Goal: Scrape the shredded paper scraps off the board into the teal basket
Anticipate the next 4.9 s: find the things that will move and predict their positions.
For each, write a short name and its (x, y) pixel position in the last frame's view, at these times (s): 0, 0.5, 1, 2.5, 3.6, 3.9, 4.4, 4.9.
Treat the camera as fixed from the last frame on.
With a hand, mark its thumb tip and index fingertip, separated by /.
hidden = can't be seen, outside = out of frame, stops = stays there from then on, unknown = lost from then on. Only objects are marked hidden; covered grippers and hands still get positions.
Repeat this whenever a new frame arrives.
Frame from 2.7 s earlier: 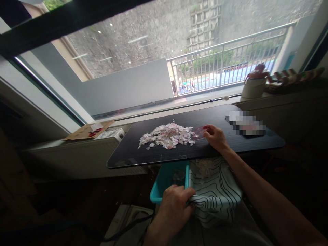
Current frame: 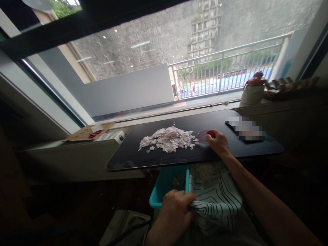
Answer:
clear pink protractor: (204, 137) (205, 136) (202, 139) (200, 139) (199, 144) (205, 145) (201, 139) (202, 142)
right hand: (207, 135)/(206, 134) (208, 135)/(206, 134) (208, 140)/(206, 137) (204, 139)/(202, 135) (204, 144)/(201, 142) (208, 144)/(206, 142) (204, 139)/(202, 136) (208, 141)/(205, 138)

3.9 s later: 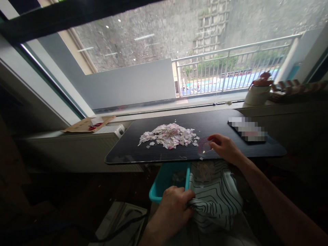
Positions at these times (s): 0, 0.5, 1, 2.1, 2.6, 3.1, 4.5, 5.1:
clear pink protractor: (206, 144) (202, 137) (203, 140) (200, 139) (202, 138) (208, 146) (197, 142) (197, 146)
teal plastic basket: (170, 182) (170, 182) (171, 181) (171, 182) (171, 181) (170, 182) (183, 179) (182, 178)
basket lined with striped cloth: (215, 192) (216, 192) (217, 191) (216, 192) (217, 192) (216, 192) (230, 191) (230, 191)
left hand: (190, 207)/(193, 205) (190, 207)/(193, 205) (190, 207)/(192, 206) (190, 207)/(193, 206) (190, 207)/(193, 206) (190, 207)/(193, 206) (205, 203)/(203, 198) (205, 203)/(204, 196)
right hand: (209, 143)/(207, 141) (205, 138)/(204, 135) (209, 140)/(206, 137) (205, 138)/(203, 135) (205, 137)/(204, 134) (212, 146)/(211, 143) (201, 144)/(199, 142) (203, 145)/(201, 142)

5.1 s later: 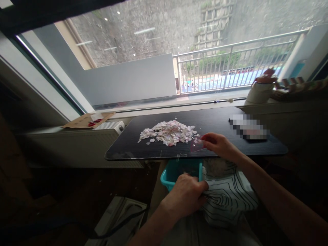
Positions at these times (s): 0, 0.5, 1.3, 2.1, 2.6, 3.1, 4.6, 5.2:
clear pink protractor: (197, 143) (208, 136) (204, 140) (212, 149) (206, 129) (206, 132) (209, 144) (204, 135)
teal plastic basket: (182, 175) (165, 177) (165, 178) (166, 177) stops
basket lined with striped cloth: (229, 188) (210, 188) stops
left hand: (205, 199)/(203, 193) (186, 198)/(188, 196) (184, 198)/(187, 196) (186, 197)/(189, 195) (185, 196)/(188, 195) (185, 196)/(188, 195) (189, 195)/(190, 192) (188, 197)/(190, 194)
right hand: (203, 142)/(202, 140) (212, 136)/(211, 134) (208, 140)/(207, 138) (218, 147)/(216, 144) (210, 130)/(209, 128) (210, 133)/(209, 131) (213, 146)/(213, 143) (209, 135)/(207, 132)

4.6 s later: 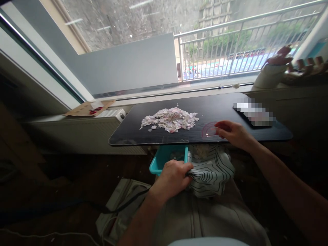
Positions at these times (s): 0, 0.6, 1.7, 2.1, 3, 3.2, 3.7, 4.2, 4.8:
clear pink protractor: (211, 129) (206, 120) (206, 118) (206, 121) (207, 134) (203, 122) (201, 119) (201, 120) (202, 116)
right hand: (215, 131)/(215, 128) (211, 121)/(209, 118) (211, 117)/(210, 115) (209, 120)/(209, 119) (210, 131)/(208, 130) (207, 122)/(206, 121) (205, 118)/(204, 116) stops

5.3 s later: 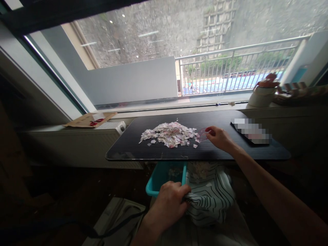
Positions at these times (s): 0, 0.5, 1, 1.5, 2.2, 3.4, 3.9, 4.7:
clear pink protractor: (202, 135) (201, 138) (207, 132) (207, 134) (197, 146) (193, 136) (192, 136) (195, 148)
teal plastic basket: (167, 178) (166, 178) (167, 177) (177, 179) (184, 179) stops
basket lined with striped cloth: (210, 191) (209, 190) (209, 190) (225, 194) (233, 195) stops
left hand: (185, 200)/(188, 199) (185, 199)/(188, 198) (186, 199)/(188, 199) (203, 206)/(200, 202) (210, 207)/(206, 202) stops
right hand: (205, 135)/(204, 132) (206, 137)/(204, 135) (210, 133)/(208, 131) (210, 135)/(209, 133) (202, 145)/(200, 142) (197, 137)/(196, 135) (197, 138)/(194, 135) (201, 147)/(199, 144)

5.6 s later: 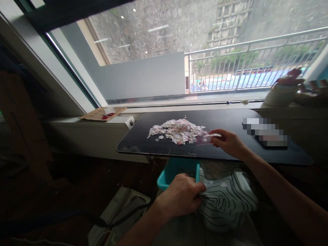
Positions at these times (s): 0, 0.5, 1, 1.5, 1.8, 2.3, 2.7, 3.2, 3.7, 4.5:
clear pink protractor: (204, 139) (210, 136) (210, 135) (213, 146) (222, 136) (221, 134) (223, 141) (223, 141) (223, 141) (233, 140)
teal plastic basket: (179, 174) (172, 174) stops
basket lined with striped cloth: (227, 193) (217, 192) stops
left hand: (201, 203)/(200, 196) (191, 199)/(193, 198) (192, 199)/(193, 198) stops
right hand: (212, 138)/(210, 134) (216, 135)/(214, 133) (214, 136)/(212, 133) (218, 145)/(216, 143) (228, 137)/(226, 135) (225, 134)/(225, 131) (222, 143)/(215, 140) (213, 140)/(212, 145) (211, 133)/(208, 132) (214, 133)/(210, 132)

